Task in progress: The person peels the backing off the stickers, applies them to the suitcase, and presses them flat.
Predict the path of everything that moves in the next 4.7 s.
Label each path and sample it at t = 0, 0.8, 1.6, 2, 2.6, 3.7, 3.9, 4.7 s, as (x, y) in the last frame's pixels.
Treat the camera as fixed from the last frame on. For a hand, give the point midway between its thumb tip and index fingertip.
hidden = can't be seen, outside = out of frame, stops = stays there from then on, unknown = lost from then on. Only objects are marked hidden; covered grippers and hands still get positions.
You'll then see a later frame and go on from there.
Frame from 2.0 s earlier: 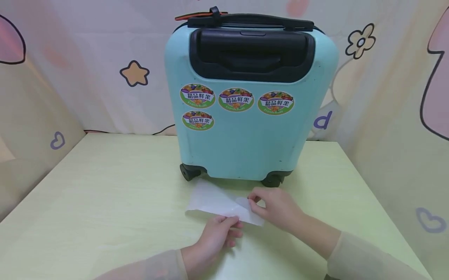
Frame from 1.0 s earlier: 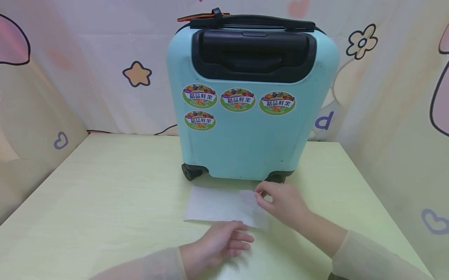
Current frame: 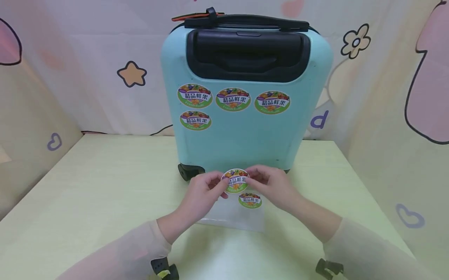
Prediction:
oval fruit sticker: (236, 180) (236, 144) (232, 127) stops
left hand: (232, 180) (216, 149) (195, 115) (197, 111) unknown
right hand: (245, 177) (250, 145) (246, 130) stops

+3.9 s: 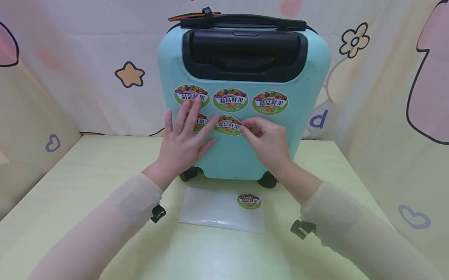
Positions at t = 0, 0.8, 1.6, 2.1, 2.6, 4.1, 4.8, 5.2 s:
left hand: (220, 129) (226, 128) (226, 125) (225, 125) (225, 136) (233, 116) (229, 84) (228, 83)

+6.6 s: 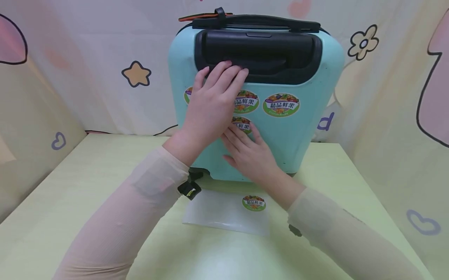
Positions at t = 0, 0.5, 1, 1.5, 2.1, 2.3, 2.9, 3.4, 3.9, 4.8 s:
white glossy backing sheet: (227, 212) (227, 212) (227, 212) (227, 212) (227, 212) (227, 212) (228, 215) (225, 218) (226, 228) (241, 222)
left hand: (243, 84) (242, 85) (241, 86) (242, 87) (241, 87) (241, 87) (252, 179) (236, 196) (235, 198) (242, 200)
right hand: (225, 143) (241, 140) (224, 148) (241, 145) (252, 152) (249, 176) (255, 204) (254, 204) (249, 199) (247, 202)

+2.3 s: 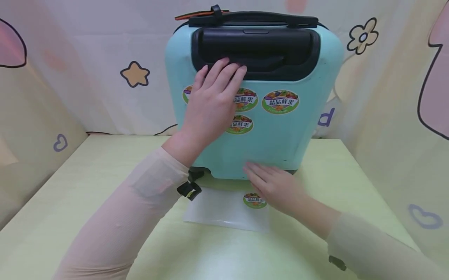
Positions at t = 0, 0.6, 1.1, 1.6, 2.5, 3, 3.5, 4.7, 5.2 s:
white glossy backing sheet: (227, 208) (230, 213) (227, 217) (228, 226) (243, 220) (236, 216) stops
oval fruit sticker: (255, 201) (254, 201) (251, 202) (249, 195) (248, 195) (254, 201) (262, 193) (258, 173) (261, 159)
left hand: (239, 85) (252, 177) (237, 194) (236, 197) (243, 198) (233, 193) (230, 193) (251, 169) (248, 160)
right hand: (249, 174) (257, 202) (255, 202) (250, 197) (249, 200) (260, 197) (272, 189) (264, 168) (273, 157)

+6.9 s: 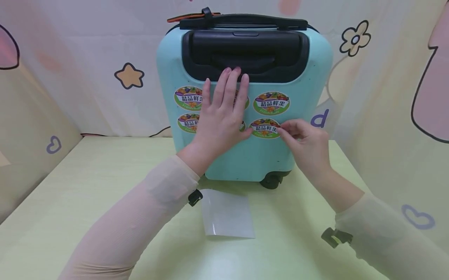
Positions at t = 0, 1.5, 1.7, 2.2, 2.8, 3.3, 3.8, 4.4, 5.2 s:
right hand: (277, 130) (256, 154) (264, 153) (252, 153) (268, 146) (248, 147) (270, 140) (256, 139) (255, 147)

